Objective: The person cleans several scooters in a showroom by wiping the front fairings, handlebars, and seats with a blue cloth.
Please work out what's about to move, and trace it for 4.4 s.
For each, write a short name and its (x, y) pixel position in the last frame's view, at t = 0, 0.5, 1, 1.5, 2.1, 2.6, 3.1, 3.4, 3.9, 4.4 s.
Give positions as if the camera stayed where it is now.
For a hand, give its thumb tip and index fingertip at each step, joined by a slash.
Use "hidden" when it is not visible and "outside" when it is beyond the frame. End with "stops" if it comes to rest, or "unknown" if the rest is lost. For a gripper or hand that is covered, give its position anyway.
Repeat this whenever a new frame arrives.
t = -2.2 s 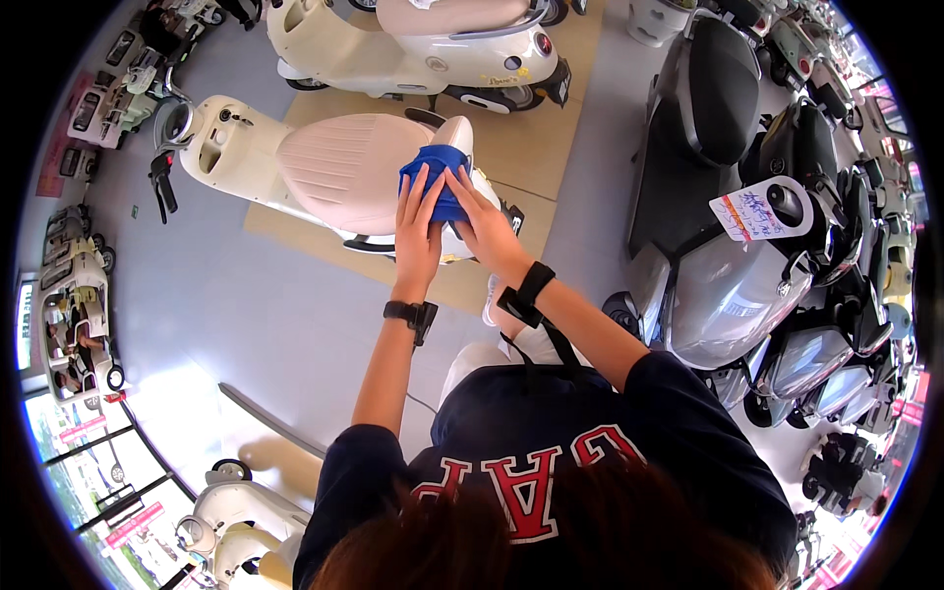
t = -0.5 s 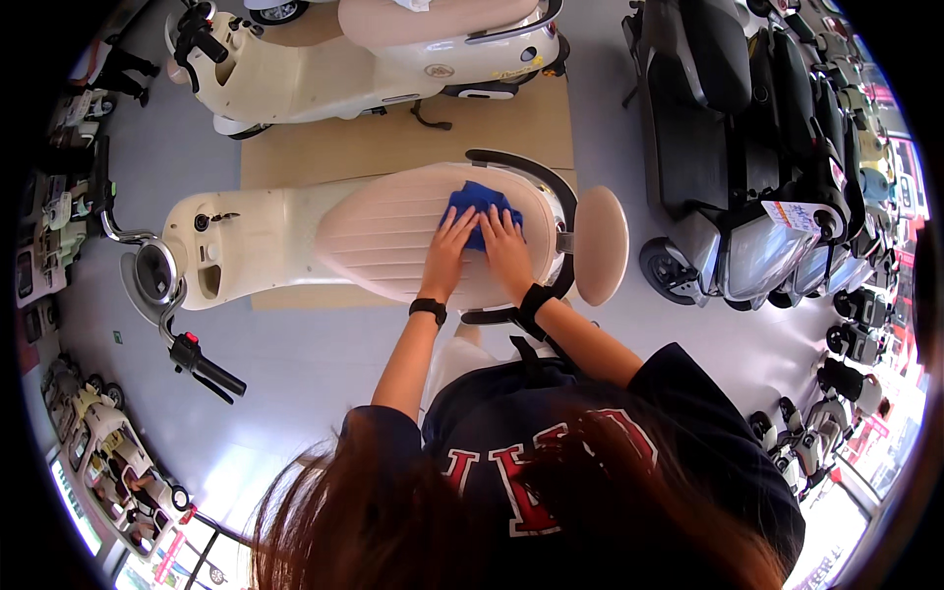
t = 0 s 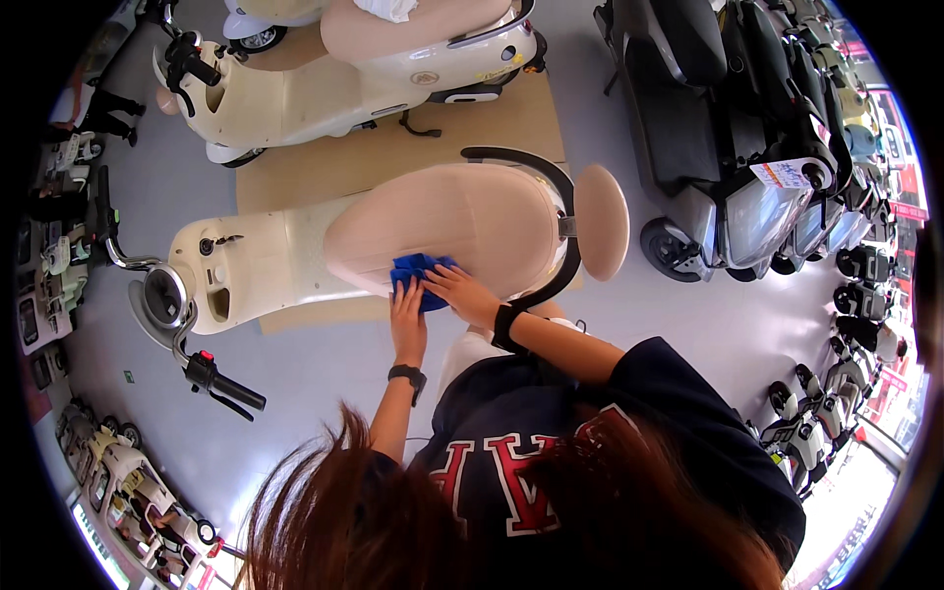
blue cleaning cloth: (420, 277) (505, 229) (505, 231) (405, 194) (383, 310) (481, 286) (544, 275) (526, 293) (449, 354) (485, 445)
left hand: (418, 308)/(422, 278) (497, 263)/(510, 229) (487, 255)/(508, 231) (389, 206)/(401, 183) (392, 318)/(383, 311) (488, 316)/(477, 306) (538, 304)/(547, 285) (510, 309)/(521, 296) (444, 358)/(456, 348) (477, 444)/(491, 445)
right hand: (448, 296)/(425, 280) (534, 263)/(518, 227) (523, 270)/(515, 232) (422, 211)/(409, 180) (381, 306)/(370, 301) (500, 307)/(478, 290) (564, 295)/(557, 277) (533, 318)/(531, 296) (455, 362)/(457, 353) (478, 452)/(488, 447)

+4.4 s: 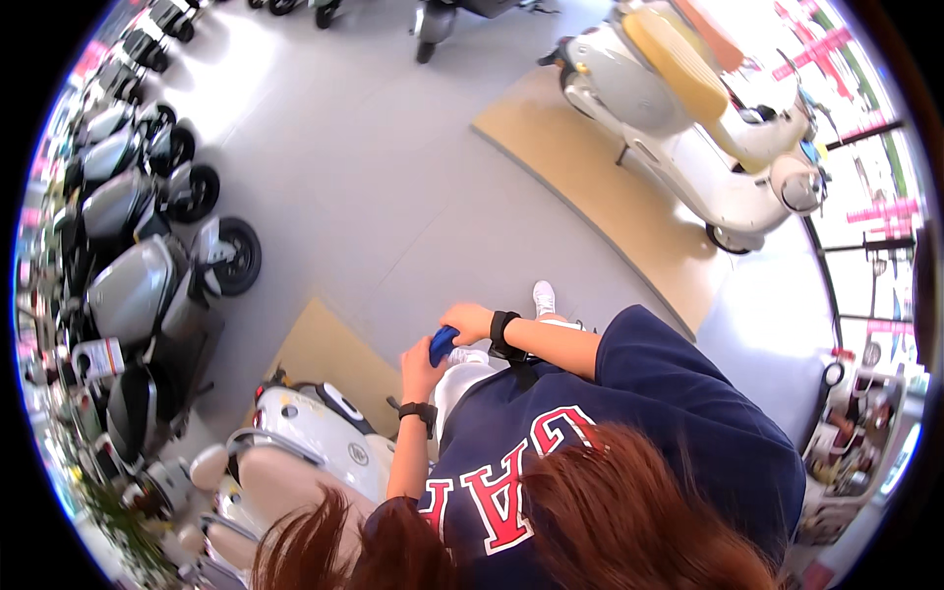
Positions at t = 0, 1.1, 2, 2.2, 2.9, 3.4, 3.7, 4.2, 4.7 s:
blue cleaning cloth: (441, 344) (644, 150) (677, 70) (709, 70) (674, 56) (628, 27) (642, 44) (683, 79) (708, 95)
left hand: (443, 357)/(434, 340) (630, 148)/(636, 139) (663, 65)/(677, 64) (699, 70)/(709, 71) (664, 53)/(675, 55) (618, 32)/(625, 31) (630, 48)/(640, 49) (673, 82)/(682, 84) (703, 87)/(713, 91)
right hand: (456, 342)/(447, 331) (653, 162)/(651, 151) (680, 85)/(684, 65) (711, 87)/(717, 71) (669, 74)/(681, 57) (633, 40)/(635, 24) (649, 59)/(649, 41) (691, 96)/(692, 78) (707, 109)/(712, 100)

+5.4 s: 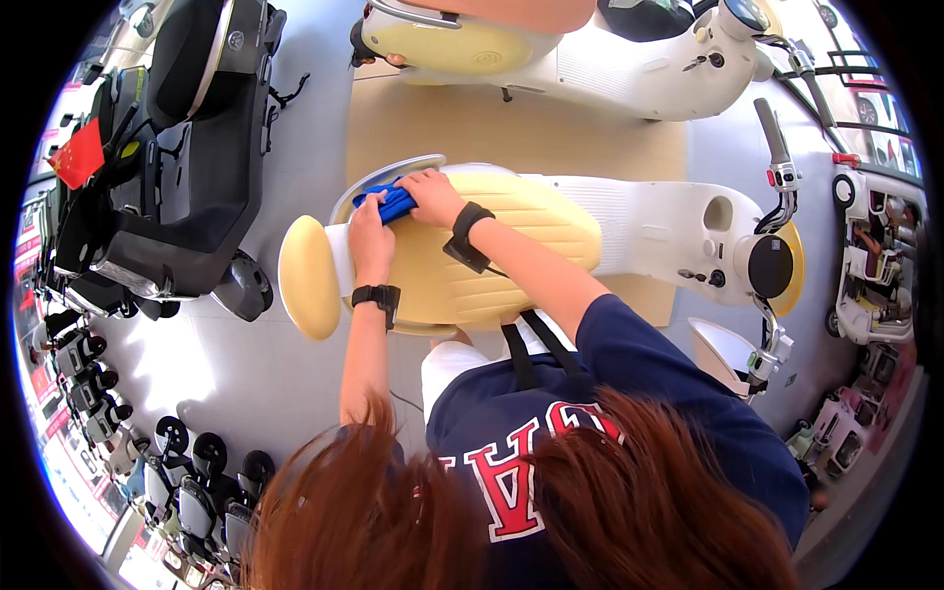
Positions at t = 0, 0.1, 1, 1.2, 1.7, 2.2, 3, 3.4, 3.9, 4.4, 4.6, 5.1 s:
blue cleaning cloth: (388, 204) (376, 214) (581, 226) (583, 243) (488, 304) (358, 313) (432, 327) (379, 306) (476, 330) (546, 294) (552, 288) (578, 248)
left hand: (377, 223)/(384, 195) (369, 236)/(373, 205) (569, 234)/(586, 219) (568, 255)/(589, 246) (463, 320)/(484, 319) (349, 341)/(359, 317) (411, 332)/(427, 316) (370, 320)/(385, 300) (457, 331)/(468, 320) (520, 313)/(532, 292) (533, 312)/(545, 290) (572, 279)/(570, 260)
right hand: (412, 212)/(399, 186) (402, 219)/(384, 194) (588, 254)/(592, 221) (579, 277)/(598, 240) (480, 328)/(487, 308) (386, 328)/(373, 308) (451, 339)/(439, 314) (407, 324)/(396, 301) (486, 342)/(485, 321) (553, 296)/(562, 279) (565, 279)/(557, 265) (587, 232)/(590, 222)

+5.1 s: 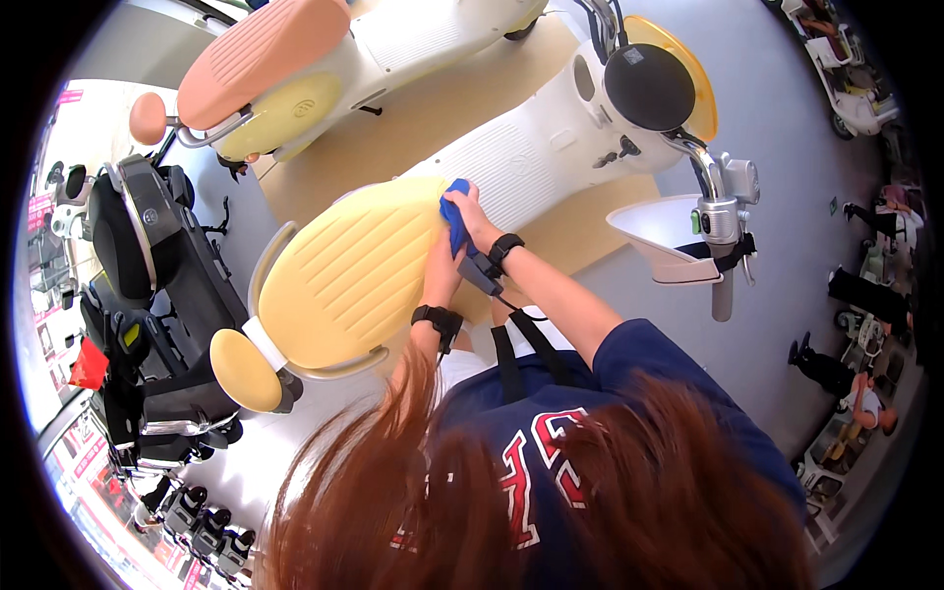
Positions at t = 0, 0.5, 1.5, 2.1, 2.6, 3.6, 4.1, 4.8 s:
blue cleaning cloth: (454, 212) (450, 246) (728, 352) (732, 198) (744, 196) (774, 226) (761, 147) (662, 74)
left hand: (465, 246)/(456, 228) (460, 288)/(450, 262) outside (718, 270)/(714, 266) (743, 320)/(747, 301) (781, 277)/(769, 245) (762, 178)/(750, 168) (700, 106)/(683, 102)
right hand: (446, 195)/(461, 179) (438, 253)/(451, 208) (734, 350)/(753, 313) (730, 228)/(730, 203) (746, 219)/(750, 195) (776, 242)/(772, 220) (768, 136)/(753, 121) (664, 88)/(646, 58)

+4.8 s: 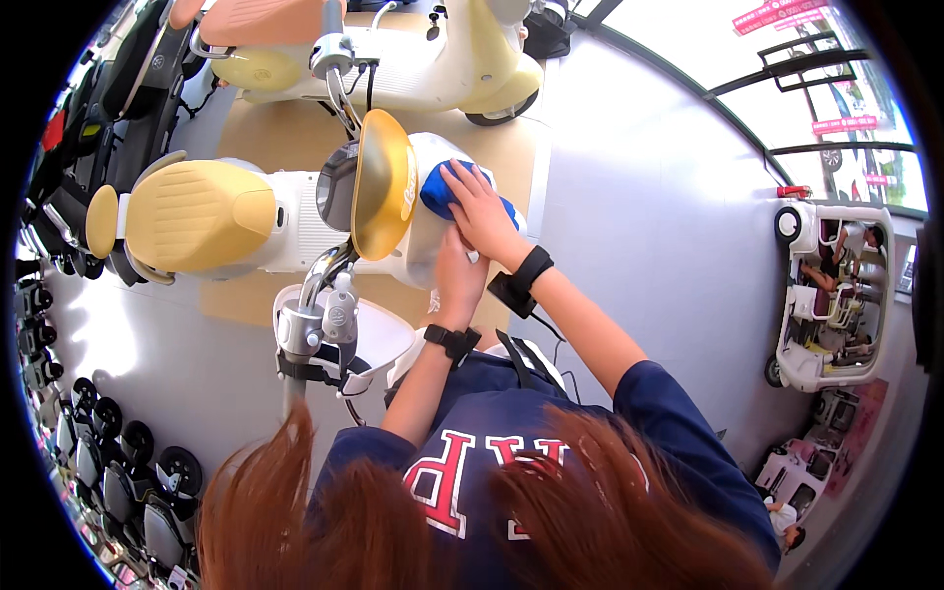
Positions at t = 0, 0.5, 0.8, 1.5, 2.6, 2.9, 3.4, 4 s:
blue cleaning cloth: (457, 192) (493, 173) (535, 166) (454, 182) (466, 168) (470, 175) (443, 241) (472, 245)
left hand: (488, 243)/(469, 231) (505, 216)/(497, 192) (543, 209)/(528, 194) (462, 218)/(440, 213) (456, 179)/(441, 175) (472, 186)/(460, 184) (481, 259)/(476, 266) (502, 257)/(498, 259)
right hand: (450, 207)/(444, 168) (481, 172)/(484, 162) (522, 160)/(513, 163) (434, 204)/(435, 154) (437, 175)/(443, 165) (457, 191)/(442, 180) (478, 262)/(434, 261) (502, 258)/(481, 263)

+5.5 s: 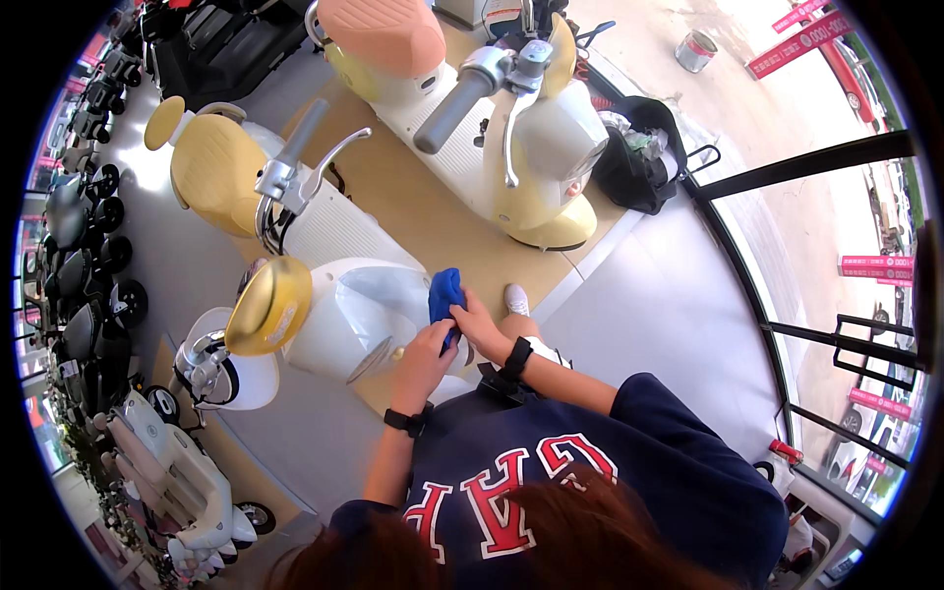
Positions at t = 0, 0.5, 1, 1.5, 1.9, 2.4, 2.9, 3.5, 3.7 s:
blue cleaning cloth: (445, 299) (583, 126) (571, 122) (591, 136) (590, 149) (568, 140) (540, 187) (571, 129) (590, 128)
left hand: (456, 341)/(453, 323) (580, 166)/(573, 152) (551, 151)/(544, 145) (591, 139)/(587, 132) (598, 159)/(597, 155) (566, 188)/(557, 184) (551, 221)/(555, 224) (582, 165)/(572, 164) (594, 144)/(585, 138)
right hand: (452, 305)/(455, 286) (578, 144)/(583, 118) (551, 127)/(562, 98) (586, 135)/(588, 137) (590, 155)/(578, 172) (565, 160)/(562, 118) (551, 215)/(545, 205) (573, 139)/(558, 117) (585, 127)/(578, 113)

